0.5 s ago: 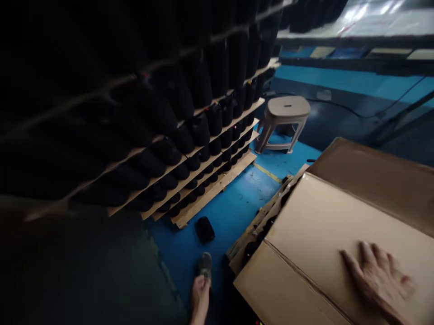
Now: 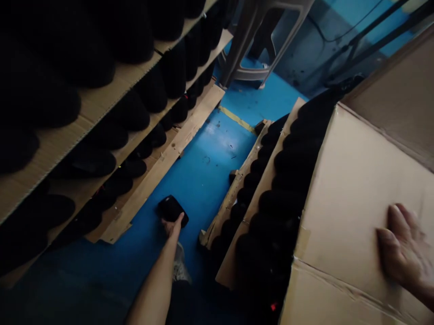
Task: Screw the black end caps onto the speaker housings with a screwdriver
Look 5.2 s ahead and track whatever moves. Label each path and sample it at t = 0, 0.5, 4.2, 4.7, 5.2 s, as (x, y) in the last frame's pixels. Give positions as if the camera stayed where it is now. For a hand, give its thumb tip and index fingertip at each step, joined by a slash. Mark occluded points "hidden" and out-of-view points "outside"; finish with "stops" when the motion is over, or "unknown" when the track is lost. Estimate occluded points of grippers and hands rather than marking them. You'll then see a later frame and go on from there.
black cylindrical speaker housing: (172, 211) (180, 261) hidden hidden hidden
large flattened cardboard box: hidden (380, 225) outside outside outside
left hand: (179, 214)/(173, 215) (172, 252)/(188, 268) unknown

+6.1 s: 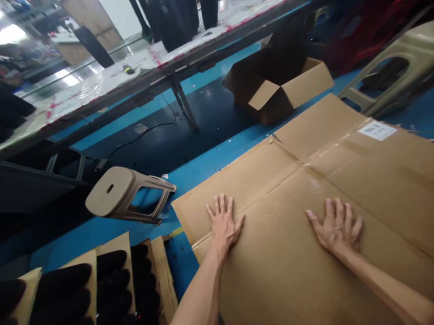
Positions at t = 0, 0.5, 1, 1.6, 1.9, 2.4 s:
large flattened cardboard box: (312, 235) (310, 232) (306, 233) (313, 226) (313, 212) (314, 209)
left hand: (241, 214)/(230, 197) (235, 211)/(226, 195) (232, 210)/(222, 193) (250, 191)/(242, 176) (289, 141)/(290, 128) (281, 144)/(278, 130)
right hand: (310, 211)/(325, 200) (309, 210)/(324, 199) (307, 208)/(322, 197) (301, 205)/(324, 190) (301, 205)/(323, 188) (298, 206)/(317, 191)

